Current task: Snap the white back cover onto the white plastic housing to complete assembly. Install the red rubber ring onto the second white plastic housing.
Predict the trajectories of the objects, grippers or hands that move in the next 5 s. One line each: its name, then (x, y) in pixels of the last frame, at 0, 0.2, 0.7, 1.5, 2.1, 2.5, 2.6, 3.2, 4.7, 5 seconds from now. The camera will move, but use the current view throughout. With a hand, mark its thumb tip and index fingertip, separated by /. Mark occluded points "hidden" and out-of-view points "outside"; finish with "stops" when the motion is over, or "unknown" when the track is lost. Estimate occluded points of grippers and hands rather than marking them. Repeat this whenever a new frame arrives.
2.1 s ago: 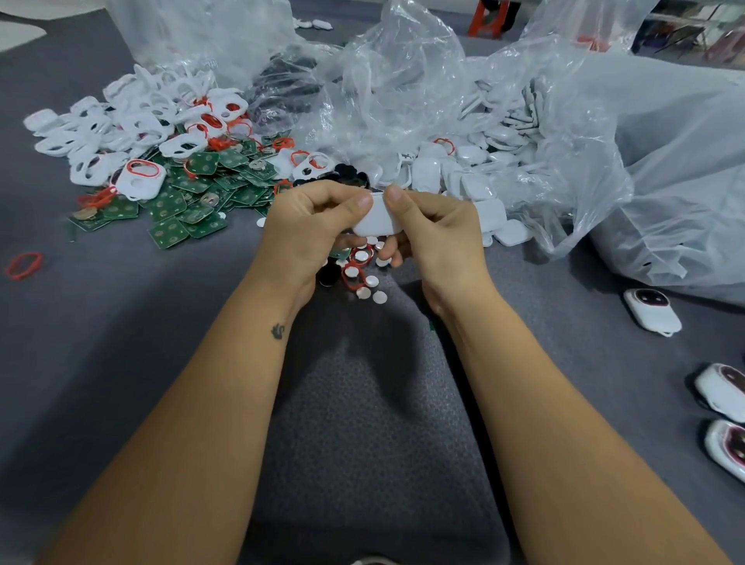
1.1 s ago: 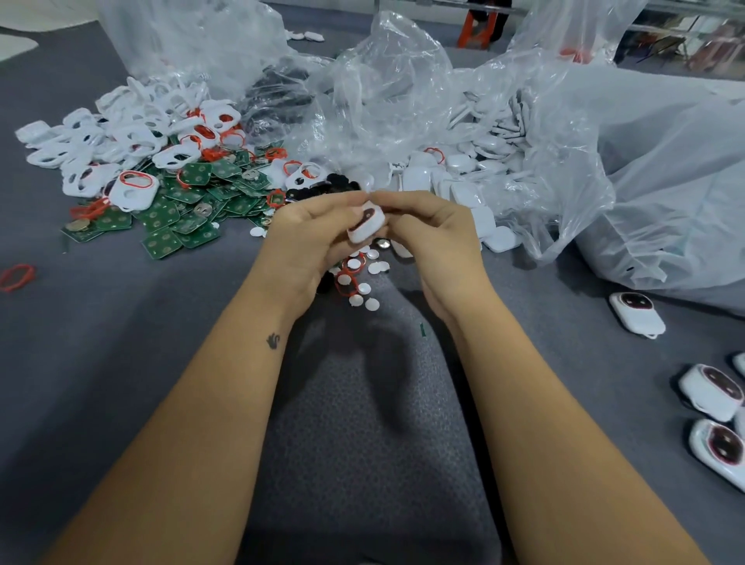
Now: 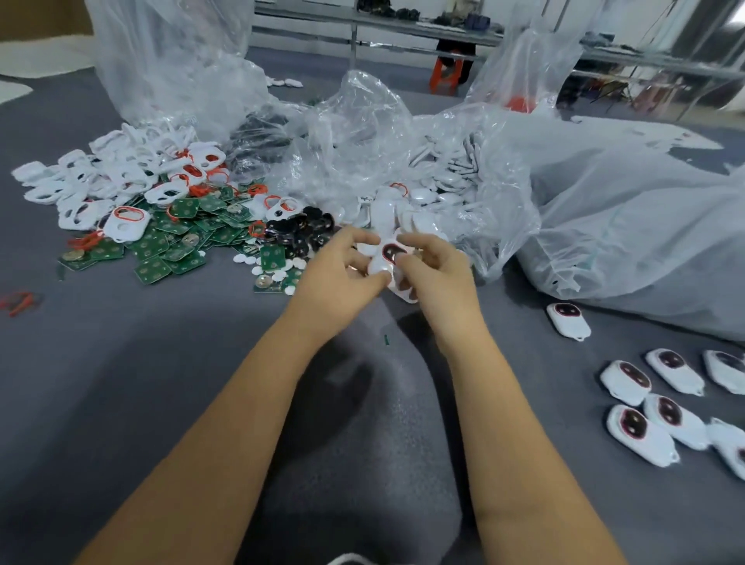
assembled white housing with back cover: (390, 260) (501, 299) (603, 362) (583, 372) stops
white plastic housing shell: hidden hidden hidden hidden (156, 168) (303, 222) (309, 225) (219, 199) (324, 233) (317, 229)
white plastic housing shell: hidden hidden hidden hidden hidden (314, 236) (319, 237) (365, 227) hidden hidden
left hand: (389, 270)/(384, 242) (511, 304)/(506, 283) (574, 350)/(579, 373) (206, 220)/(231, 200) (185, 163)/(179, 184) (311, 222)/(323, 236) (311, 220)/(316, 235) (216, 190)/(218, 196) (331, 232)/(340, 230) (315, 225)/(332, 215)
right hand: (397, 258)/(392, 242) (506, 291)/(497, 276) (577, 344)/(561, 323) (325, 258)/(317, 257) (320, 250)/(304, 255) (304, 242)/(306, 198) (306, 243)/(311, 202) (364, 228)/(368, 199) (328, 234)/(338, 198) (333, 237)/(342, 196)

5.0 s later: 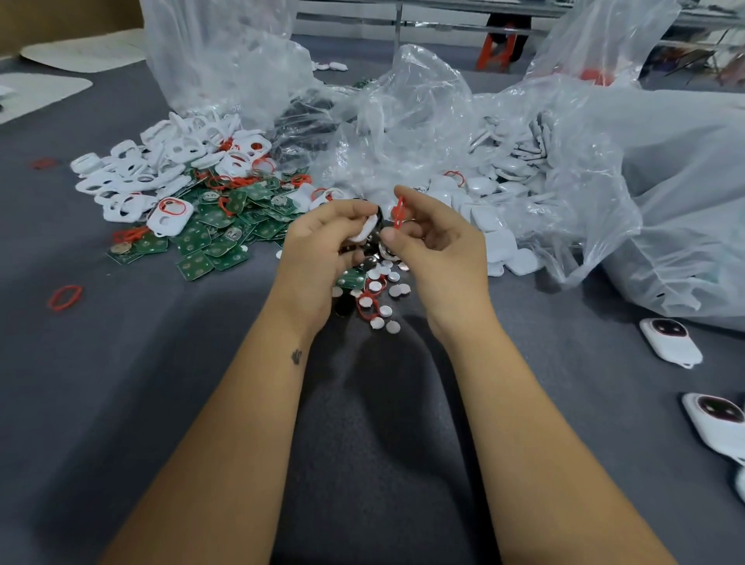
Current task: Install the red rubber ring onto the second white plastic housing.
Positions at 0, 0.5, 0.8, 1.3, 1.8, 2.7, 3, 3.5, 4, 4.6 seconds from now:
white plastic housing shell: (364, 228) (361, 215) (363, 213) (372, 220) (370, 219) (375, 218) (376, 218) (377, 220) (371, 227) (369, 225)
red rubber ring: (398, 213) (397, 217) (395, 213) (390, 231) (387, 229) (388, 228) (390, 228) (389, 230) (384, 237) (378, 238)
left hand: (362, 224)/(382, 213) (367, 223)/(358, 196) (366, 219)/(353, 189) (380, 231)/(378, 220) (381, 230)/(375, 214) (371, 224)/(384, 228) (384, 239)/(386, 220) (375, 239)/(386, 222) (374, 237)/(384, 231) (372, 233)/(376, 221)
right hand: (382, 237)/(394, 191) (381, 232)/(390, 207) (383, 230)/(385, 212) (375, 250)/(386, 215) (384, 244)/(385, 207) (384, 242)/(388, 220) (389, 241)/(386, 219) (385, 244)/(385, 228) (365, 254)/(382, 225) (384, 239)/(388, 218)

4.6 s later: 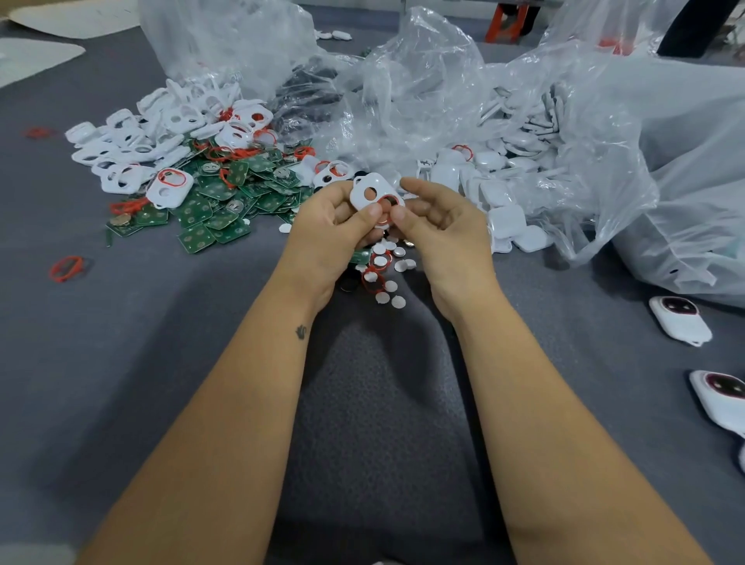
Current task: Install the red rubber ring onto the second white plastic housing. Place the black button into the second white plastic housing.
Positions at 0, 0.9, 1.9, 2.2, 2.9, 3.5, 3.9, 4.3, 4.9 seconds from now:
white plastic housing shell: (376, 197) (378, 202) (394, 193) (390, 191) (354, 199) (316, 185) (314, 186) (334, 194) (363, 198)
red rubber ring: (385, 211) (388, 213) (401, 207) (397, 204) (360, 211) (327, 195) (322, 197) (341, 204) (365, 208)
black oval button: hidden hidden hidden hidden hidden hidden hidden (389, 242) (402, 199)
left hand: (379, 205)/(383, 193) (379, 209)/(390, 200) (399, 225)/(397, 172) (391, 218)/(394, 173) (349, 194)/(367, 200) (334, 194)/(331, 171) (319, 192)/(328, 184) (335, 198)/(348, 186) (352, 187)/(371, 189)
right hand: (391, 212)/(395, 190) (393, 214)/(384, 207) (412, 202)/(397, 199) (411, 205)/(396, 197) (377, 221)/(368, 207) (379, 248)/(376, 241) (400, 235)/(385, 217) (376, 240)/(375, 234) (408, 205)/(403, 186)

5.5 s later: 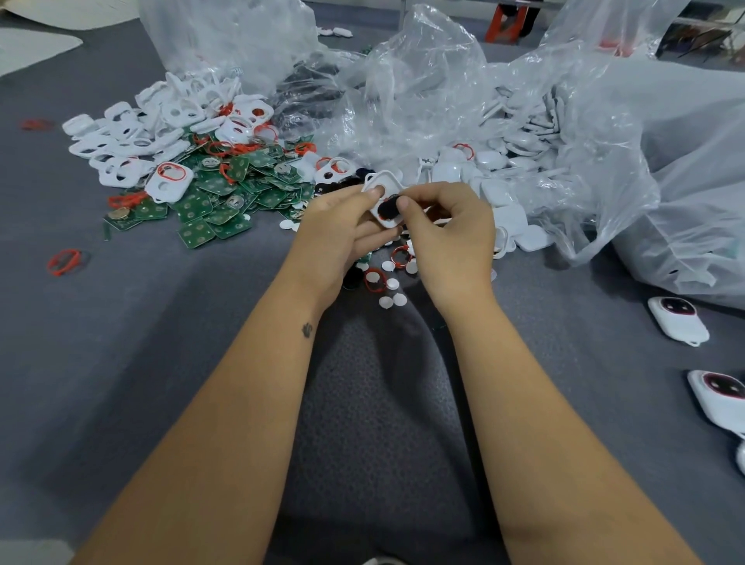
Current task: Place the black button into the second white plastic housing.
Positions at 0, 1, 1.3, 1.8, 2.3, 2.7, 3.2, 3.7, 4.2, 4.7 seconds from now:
white plastic housing shell: (384, 198) (399, 177) (389, 175) (402, 176) (402, 179) (402, 178) (392, 178) (312, 168) (280, 170) (320, 178)
black oval button: (390, 207) (389, 191) (386, 190) (403, 191) (404, 192) (403, 193) (359, 184) (321, 176) (291, 177) (331, 187)
left hand: (383, 195)/(404, 196) (371, 185)/(388, 178) (369, 183)/(382, 178) (382, 189)/(401, 179) (386, 187)/(405, 196) (384, 189)/(408, 194) (375, 200)/(404, 191) (319, 180)/(325, 166) (289, 181)/(293, 164) (323, 190)/(334, 171)
right hand: (403, 202)/(399, 196) (398, 204)/(386, 199) (395, 199)/(380, 193) (413, 194)/(397, 190) (417, 195)/(408, 197) (416, 194)/(407, 195) (395, 204)/(387, 201) (410, 217)/(390, 184) (360, 237)/(354, 223) (393, 243)/(377, 238)

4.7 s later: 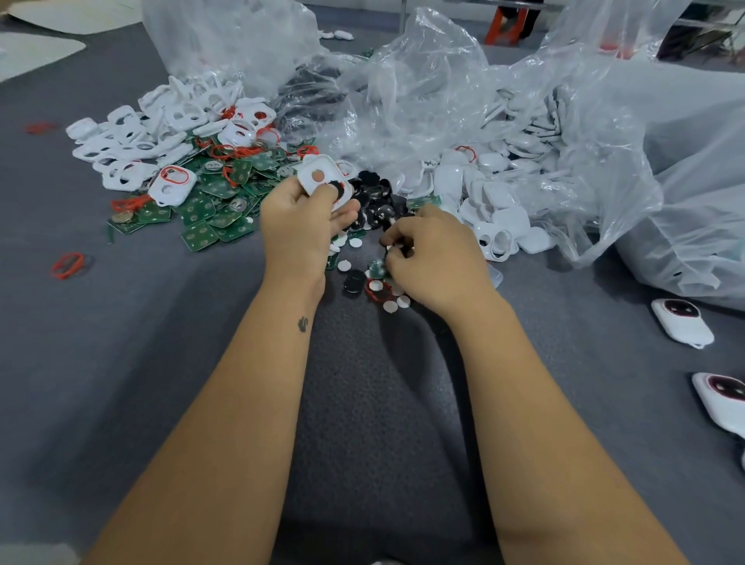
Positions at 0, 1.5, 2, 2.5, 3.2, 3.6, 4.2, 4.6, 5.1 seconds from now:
white plastic housing shell: (324, 181) (380, 204) (391, 210) (395, 213) (395, 212) (401, 214) (397, 214) (392, 216) (363, 203)
black oval button: (334, 190) (387, 214) (396, 222) (402, 225) (401, 224) (401, 225) (400, 225) (399, 226) (366, 213)
small white round button: hidden (414, 192) (414, 193) (397, 206) (396, 205) (402, 206) (397, 207) (390, 209) (360, 195)
left hand: (327, 193)/(338, 174) (382, 211)/(398, 203) (390, 221)/(408, 211) (395, 224)/(417, 209) (394, 224)/(416, 211) (396, 228)/(423, 213) (394, 227)/(417, 208) (392, 224)/(408, 210) (360, 196)/(373, 194)
right hand: (396, 245)/(380, 240) (416, 198)/(412, 188) (418, 195)/(413, 195) (406, 206)/(403, 200) (407, 204)/(403, 199) (405, 210)/(416, 195) (403, 212)/(416, 192) (424, 194)/(421, 195) (490, 198)/(483, 185)

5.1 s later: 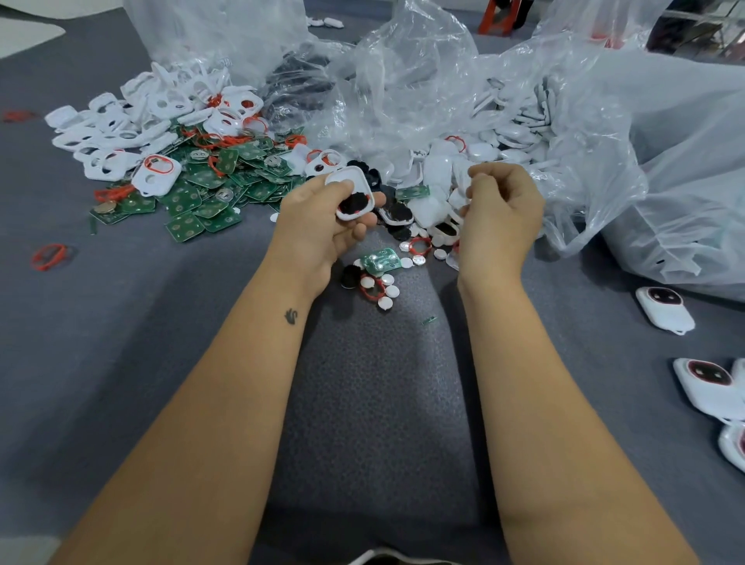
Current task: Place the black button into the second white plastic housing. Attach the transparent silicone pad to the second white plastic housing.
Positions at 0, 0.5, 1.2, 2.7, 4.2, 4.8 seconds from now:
white plastic housing shell: (350, 192) (339, 187) (337, 185) (356, 184) (340, 181) (376, 200)
black oval button: (354, 203) (343, 195) (342, 193) (363, 192) (348, 188) (374, 213)
small white round button: (347, 184) (335, 179) (334, 177) (352, 177) (337, 174) (372, 192)
left hand: (348, 185)/(360, 183) (324, 170)/(346, 172) (323, 170)/(342, 169) (381, 200)/(375, 182) (368, 189)/(359, 180) (341, 175)/(387, 186)
right hand: (478, 188)/(471, 173) (431, 216)/(435, 193) (476, 202)/(493, 150) (402, 201)/(412, 183) (385, 209)/(395, 205) (416, 184)/(416, 178)

